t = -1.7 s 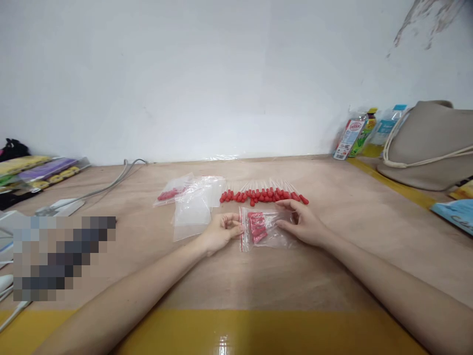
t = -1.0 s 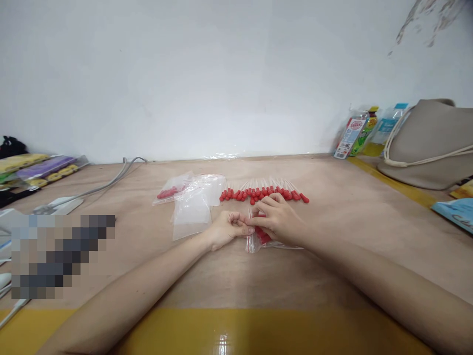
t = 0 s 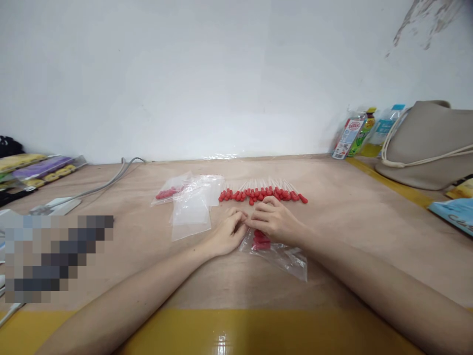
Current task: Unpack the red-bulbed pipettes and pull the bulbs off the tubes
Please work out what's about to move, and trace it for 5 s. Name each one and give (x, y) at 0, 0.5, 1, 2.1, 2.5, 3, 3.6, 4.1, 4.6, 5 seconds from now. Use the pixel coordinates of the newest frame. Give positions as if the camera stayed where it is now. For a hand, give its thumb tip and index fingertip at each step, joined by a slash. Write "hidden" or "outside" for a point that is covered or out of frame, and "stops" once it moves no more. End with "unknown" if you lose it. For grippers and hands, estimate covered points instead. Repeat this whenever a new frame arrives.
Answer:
clear zip bag: (272, 250) (269, 249) (269, 241) (263, 227) (263, 228) (262, 227) (265, 227) (263, 227) (261, 223) (261, 223)
bunch of red-bulbed pipettes: hidden hidden (257, 238) (254, 226) (254, 227) (255, 227) (256, 223) (246, 215) (216, 174) (236, 185)
left hand: (247, 224)/(248, 228) (244, 225)/(246, 229) (240, 224)/(242, 221) (252, 234)/(253, 227) (250, 237)/(254, 226) (250, 238)/(255, 226) (254, 230)/(257, 218) (247, 218)/(245, 214) (216, 178)/(217, 176) (231, 189)/(237, 190)
right hand: (254, 220)/(249, 225) (254, 225)/(251, 231) (271, 237)/(277, 231) (269, 229)/(270, 222) (268, 231)/(268, 222) (270, 229)/(270, 222) (272, 225)/(276, 221) (270, 227)/(273, 220) stops

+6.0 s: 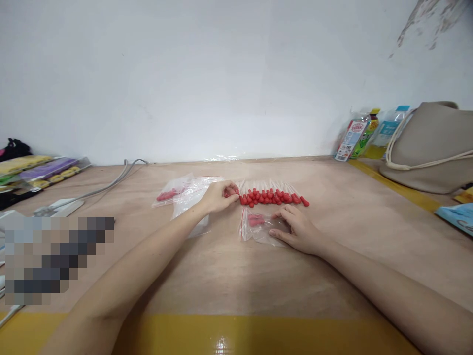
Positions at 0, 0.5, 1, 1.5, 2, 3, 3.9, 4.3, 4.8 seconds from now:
clear zip bag: (262, 226) (260, 230) (259, 231) (260, 231) (259, 230) (255, 235) (184, 228) (179, 226) (179, 226)
bunch of red-bulbed pipettes: (258, 220) (256, 223) (254, 225) (243, 219) (205, 175) hidden hidden hidden hidden
left hand: (237, 196)/(238, 192) (241, 228)/(246, 225) (252, 233)/(248, 227) (241, 224)/(244, 218) (202, 179)/(202, 173) (244, 238)/(247, 217) (186, 200)/(197, 179) (181, 190)/(178, 181) (163, 183)/(156, 185)
right hand: (272, 231)/(274, 221) (272, 235)/(270, 223) (271, 236)/(269, 219) (271, 236)/(271, 220) (272, 236)/(271, 221) (272, 241)/(266, 220) (276, 247)/(267, 218) stops

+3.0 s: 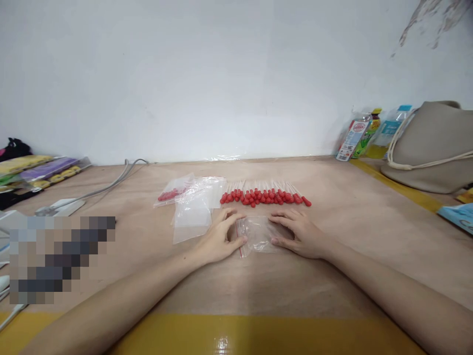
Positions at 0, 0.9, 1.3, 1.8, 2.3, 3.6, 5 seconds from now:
clear zip bag: (259, 235) (189, 228) (183, 227) stops
clear zip bag: (172, 192) (173, 189) (173, 188) (165, 187) (255, 240) (276, 251) (275, 255)
left hand: (246, 237)/(249, 217) (188, 199)/(199, 179) (183, 190)/(179, 181) (164, 183)/(158, 184) (255, 234)/(250, 225) (259, 247)/(256, 241) (251, 230)/(250, 237)
right hand: (275, 241)/(268, 220) (278, 247)/(269, 218) (278, 247)/(270, 218) (278, 247)/(270, 218) (284, 225)/(280, 210) (257, 228)/(251, 233) (256, 227)/(248, 231)

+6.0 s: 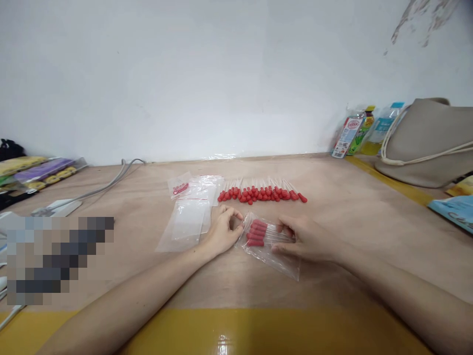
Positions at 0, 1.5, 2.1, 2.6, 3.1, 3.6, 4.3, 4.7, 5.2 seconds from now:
clear zip bag: (270, 245) (269, 229) (265, 227) stops
bunch of red-bulbed pipettes: (257, 240) (252, 223) (196, 176) (221, 187) (221, 193) (221, 193) (221, 193) (221, 193) hidden
bunch of red-bulbed pipettes: (261, 227) (260, 220) (259, 219) (259, 219) (258, 219) (257, 222) (241, 211) (201, 163) (227, 187)
left hand: (242, 224)/(242, 222) (253, 227)/(256, 223) (197, 182)/(196, 176) (220, 189)/(224, 186) (236, 218)/(239, 219) (260, 231)/(258, 218) (239, 213)/(236, 211) (200, 168)/(198, 168) (227, 188)/(229, 185)
right hand: (275, 246)/(282, 235) (278, 229)/(283, 226) (279, 229)/(284, 225) (279, 229)/(284, 226) (279, 230)/(282, 222) (278, 231)/(275, 219) stops

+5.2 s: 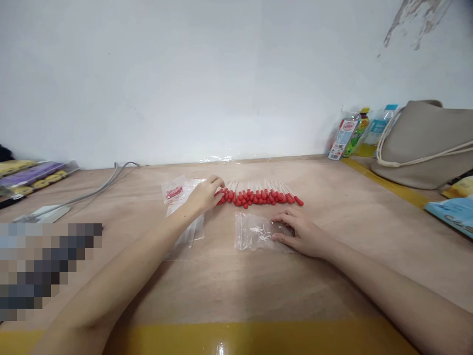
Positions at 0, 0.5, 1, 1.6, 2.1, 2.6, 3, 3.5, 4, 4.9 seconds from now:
clear zip bag: (257, 233) (253, 235) (242, 238) (170, 232) stops
clear zip bag with pipettes: (174, 189) (174, 189) (174, 189) (174, 189) (174, 189) (149, 167) (238, 245) (258, 240) (258, 248) (261, 254)
left hand: (221, 192)/(224, 189) (239, 234)/(243, 217) (225, 219)/(229, 219) (190, 205)/(190, 208) (181, 190)/(170, 188) (171, 170)/(171, 173) (236, 227)/(230, 214) (245, 234)/(243, 228) (246, 237)/(244, 233) (249, 242)/(243, 239)
right hand: (275, 236)/(272, 223) (270, 240)/(263, 222) (270, 252)/(259, 222) (271, 254)/(261, 224) (270, 254)/(262, 225) (271, 254)/(262, 224) (272, 236)/(272, 204) (272, 235)/(267, 220) (252, 227)/(241, 229) (244, 225)/(246, 232)

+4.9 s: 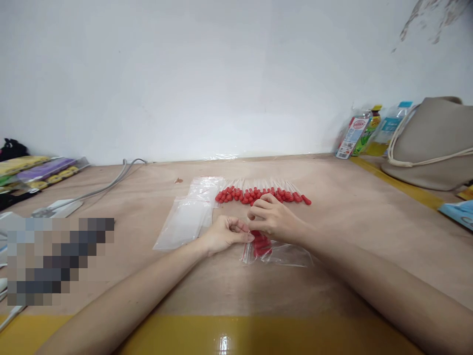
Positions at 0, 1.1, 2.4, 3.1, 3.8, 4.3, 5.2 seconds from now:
clear zip bag with pipettes: (272, 250) (273, 250) (270, 243) (270, 243) (262, 221) stops
left hand: (257, 239)/(250, 236) (254, 233)/(248, 236) (250, 219)/(248, 226) (243, 216)/(241, 222) (244, 222)/(248, 219) (254, 225)/(255, 220) (253, 232)/(255, 219)
right hand: (251, 222)/(253, 229) (253, 223)/(253, 229) (254, 215)/(254, 218) (249, 225)/(248, 222) (276, 226)/(272, 216) (272, 222)/(276, 216) (272, 223)/(274, 216)

